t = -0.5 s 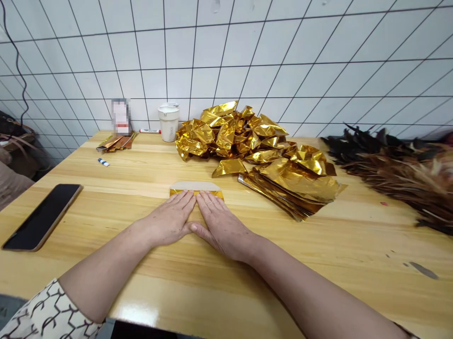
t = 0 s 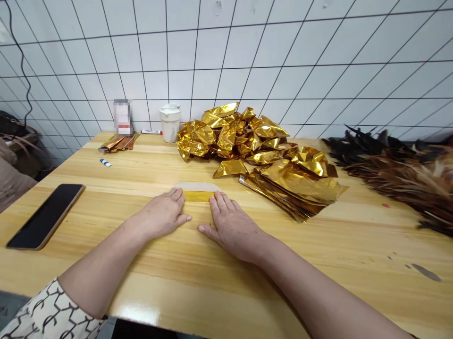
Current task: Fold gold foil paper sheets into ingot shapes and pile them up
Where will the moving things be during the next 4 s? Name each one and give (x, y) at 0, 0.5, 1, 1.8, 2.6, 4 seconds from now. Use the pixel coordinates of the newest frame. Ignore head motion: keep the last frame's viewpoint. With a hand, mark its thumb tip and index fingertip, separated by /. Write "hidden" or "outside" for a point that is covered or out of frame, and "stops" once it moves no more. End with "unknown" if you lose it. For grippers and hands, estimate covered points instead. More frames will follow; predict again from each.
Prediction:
left hand: (188, 215)/(185, 198) (175, 202)/(177, 204) (174, 199)/(178, 204) (173, 202)/(183, 205) (177, 196)/(186, 196) (182, 202)/(186, 202)
right hand: (194, 223)/(207, 197) (204, 214)/(215, 201) (189, 217)/(189, 196) (194, 216)/(190, 210) (190, 224)/(183, 208) (187, 225)/(186, 206)

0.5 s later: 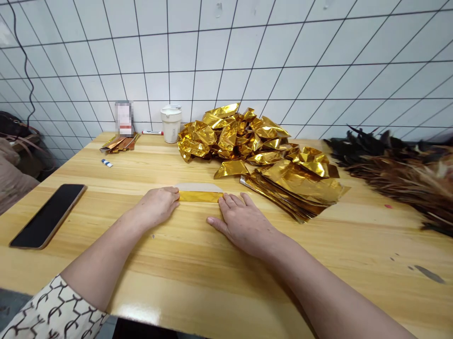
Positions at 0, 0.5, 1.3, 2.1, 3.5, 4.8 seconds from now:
left hand: (176, 202)/(177, 205) (175, 199)/(179, 204) (174, 203)/(184, 205) (178, 197)/(187, 196) (183, 202)/(186, 202) (185, 201)/(184, 202)
right hand: (205, 214)/(216, 201) (190, 217)/(190, 197) (195, 217)/(191, 211) (190, 224)/(184, 208) (188, 225)/(187, 207) (212, 206)/(207, 207)

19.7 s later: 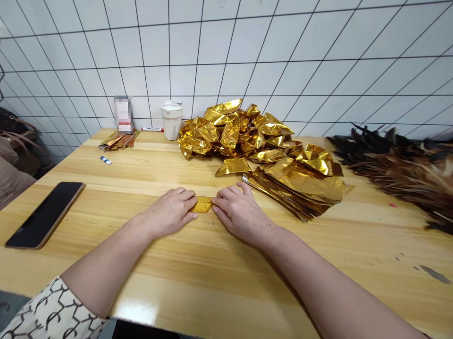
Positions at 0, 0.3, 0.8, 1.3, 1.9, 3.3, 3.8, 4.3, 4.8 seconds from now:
left hand: (195, 213)/(195, 207) (196, 214)/(198, 210) (194, 209)/(194, 217) (191, 211)/(191, 218) (173, 209)/(177, 214) (184, 212)/(186, 214) (183, 211)/(175, 209) (188, 210)/(190, 215) (188, 209)/(187, 213)
right hand: (213, 203)/(211, 207) (211, 206)/(212, 209) (210, 208)/(197, 203) (210, 208)/(195, 205) (216, 205)/(212, 208) (211, 210)/(201, 210) (216, 207)/(213, 212) (211, 209)/(203, 207) (208, 207)/(201, 204)

